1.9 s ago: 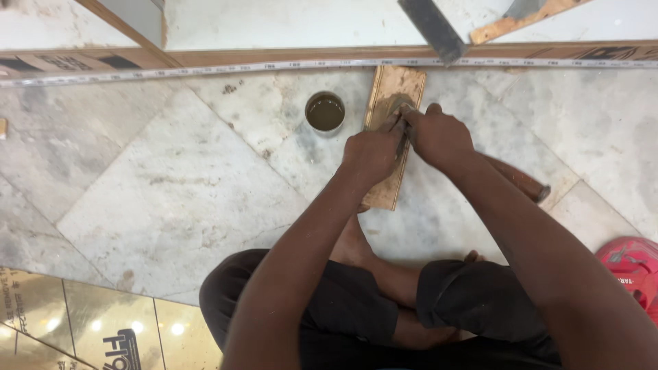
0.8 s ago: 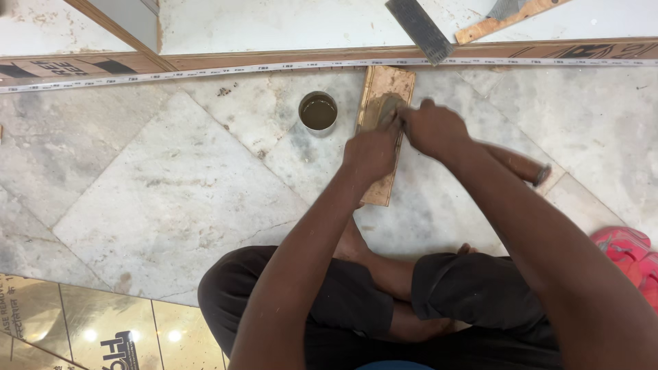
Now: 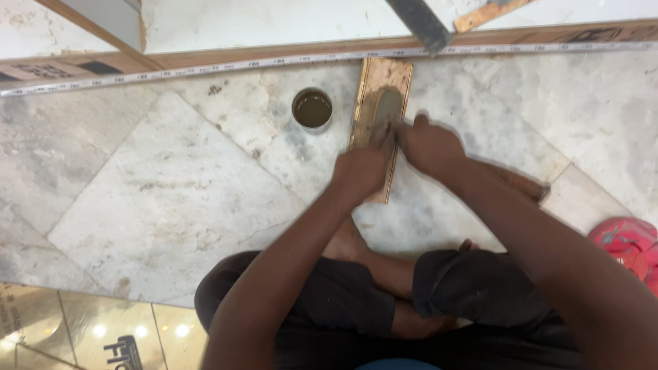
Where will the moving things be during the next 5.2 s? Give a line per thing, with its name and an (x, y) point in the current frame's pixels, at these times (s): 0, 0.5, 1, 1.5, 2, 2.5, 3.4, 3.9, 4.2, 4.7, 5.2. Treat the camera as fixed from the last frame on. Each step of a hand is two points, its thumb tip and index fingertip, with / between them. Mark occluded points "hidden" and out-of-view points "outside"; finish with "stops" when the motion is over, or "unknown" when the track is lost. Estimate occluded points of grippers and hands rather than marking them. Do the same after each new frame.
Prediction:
chisel with brown wooden handle: (473, 163) (471, 150) (473, 137) (475, 141) (474, 173) (466, 141) (396, 107) (392, 115) (399, 136) (471, 159) (482, 170)
left hand: (374, 164)/(386, 132) (378, 156)/(391, 123) (385, 146)/(394, 115) (386, 150)/(395, 123) (377, 172)/(390, 142) (373, 140)/(361, 97) (304, 121)/(295, 95) (302, 121)/(292, 93) (303, 117)/(293, 94) (318, 123)/(311, 107) (322, 125)/(313, 105)
right hand: (406, 141)/(396, 123) (406, 130)/(398, 112) (410, 120)/(399, 107) (413, 115)/(406, 102) (408, 150)/(399, 138) (428, 97)/(428, 83) (342, 121)/(325, 106) (343, 127)/(322, 105) (357, 138)/(339, 102) (411, 143)/(407, 107) (430, 138)/(413, 110)

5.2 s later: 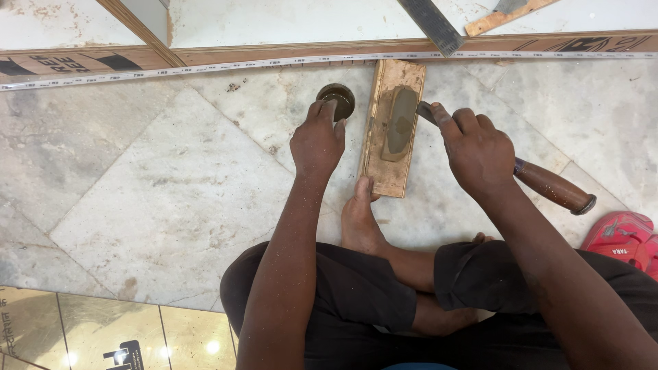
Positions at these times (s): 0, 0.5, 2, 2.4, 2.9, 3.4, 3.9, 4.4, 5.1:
chisel with brown wooden handle: (506, 161) (484, 165) (493, 148) (493, 148) (499, 141) (498, 140) (496, 138) (496, 162) (489, 139)
left hand: (342, 122)/(332, 103) (348, 118)/(339, 98) (417, 192)/(415, 149) (418, 186)/(415, 140) (410, 160)/(415, 119) (411, 160)/(421, 118) (411, 154)/(415, 118) (409, 166)/(415, 134) (399, 149)/(412, 112)
right hand: (453, 132)/(437, 105) (439, 141)/(423, 115) (426, 147)/(414, 127) (422, 145)/(414, 131) (427, 134)/(419, 121) (429, 121)/(424, 108) (430, 125)/(425, 114) (428, 140)/(422, 126) (423, 123)/(417, 110)

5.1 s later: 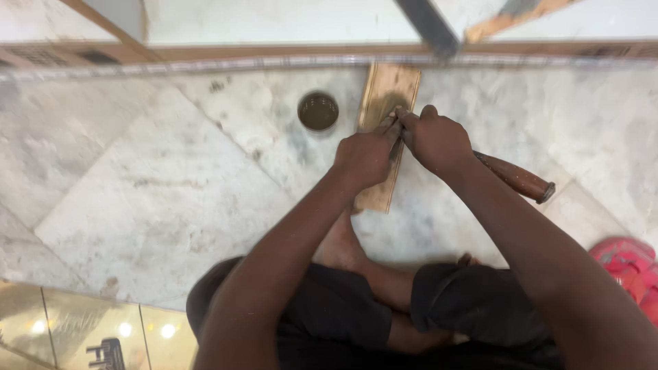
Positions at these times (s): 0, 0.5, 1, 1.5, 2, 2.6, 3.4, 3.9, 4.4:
chisel with brown wooden handle: (475, 156) (478, 147) (478, 146) (474, 156) (479, 173) (474, 185) (475, 184) (475, 190) (473, 193)
left hand: (380, 160)/(396, 122) (389, 159)/(395, 129) (388, 155)/(397, 124) (383, 156)/(391, 129) (385, 169)/(395, 141) (379, 184)/(395, 149) (377, 190)/(392, 151) (379, 188)/(396, 150) (377, 193)/(393, 156)
right hand: (407, 135)/(403, 120) (406, 132)/(400, 115) (410, 122)/(406, 106) (407, 127)/(404, 120) (409, 147)/(403, 134) (405, 162)/(399, 142) (404, 161)/(399, 146) (407, 160)/(400, 144) (403, 169)/(399, 152)

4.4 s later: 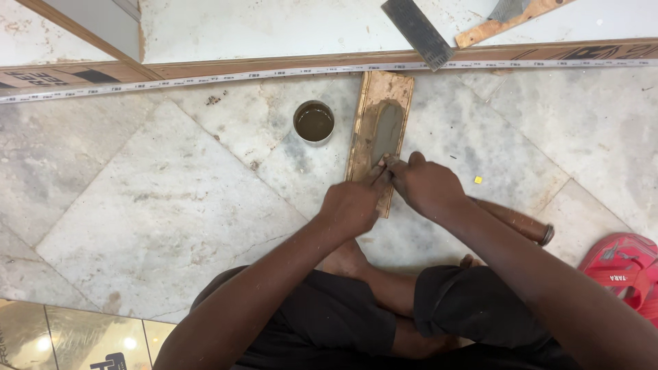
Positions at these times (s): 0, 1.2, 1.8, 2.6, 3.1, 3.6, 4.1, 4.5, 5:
chisel with brown wooden handle: (467, 198) (450, 184) (441, 175) (406, 109) (389, 109) (409, 145) (478, 177) (487, 180) (462, 185)
left hand: (372, 201)/(387, 164) (385, 183)/(382, 176) (408, 197)/(402, 192) (300, 127)/(296, 117) (304, 126)/(302, 116) (295, 124)/(296, 118) (293, 113)/(278, 95) (319, 112)/(314, 99) (370, 144)/(367, 137)
right hand: (397, 177)/(393, 160) (442, 137)/(426, 154) (433, 137)/(416, 153) (342, 138)/(339, 128) (335, 139)/(336, 132) (359, 144)/(348, 119) (414, 158)/(408, 125) (425, 151)/(413, 127) (411, 160)/(415, 128)

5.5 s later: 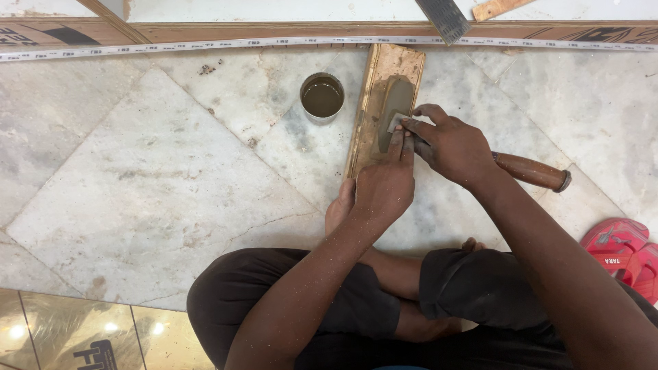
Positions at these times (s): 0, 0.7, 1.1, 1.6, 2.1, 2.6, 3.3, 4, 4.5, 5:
chisel with brown wooden handle: (481, 154) (485, 133) (485, 153) (483, 135) (490, 128) (492, 119) (486, 171) (497, 132) (497, 156) (482, 159)
left hand: (401, 174)/(403, 136) (393, 146)/(403, 112) (390, 157)/(406, 127) (390, 144)/(403, 114) (397, 136)/(406, 104) (394, 136)/(405, 108) (397, 174)/(407, 141) (403, 141)/(416, 106) (404, 160)/(420, 120) (396, 159)/(402, 128)
right hand: (414, 147)/(406, 125) (427, 116)/(413, 93) (429, 137)/(413, 116) (425, 120)/(416, 102) (429, 111)/(416, 94) (428, 110)/(417, 97) (428, 155)/(414, 136) (438, 114)/(427, 97) (435, 124)/(431, 117) (424, 132)/(416, 122)

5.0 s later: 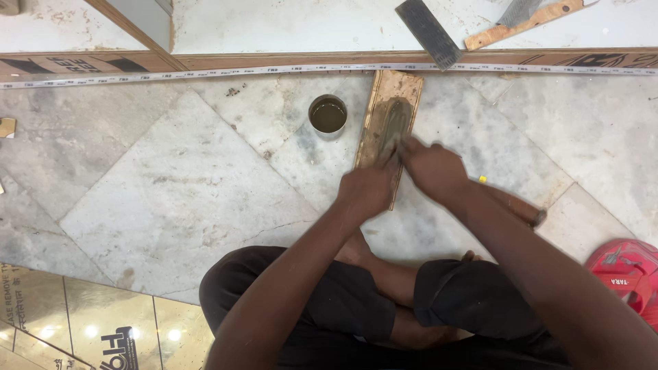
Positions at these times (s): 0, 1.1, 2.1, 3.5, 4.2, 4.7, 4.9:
chisel with brown wooden handle: (469, 182) (470, 174) (470, 161) (469, 166) (469, 209) (471, 190) (476, 152)
left hand: (386, 179)/(394, 150) (381, 176)/(392, 149) (381, 176)/(391, 139) (393, 160)/(398, 134) (384, 198)/(397, 165) (388, 188)/(397, 154) (393, 163)/(401, 133)
right hand: (413, 155)/(407, 145) (411, 158)/(402, 141) (412, 141)/(400, 125) (409, 142)/(404, 129) (415, 177)/(404, 160) (415, 163)/(405, 150) (417, 139)/(411, 132)

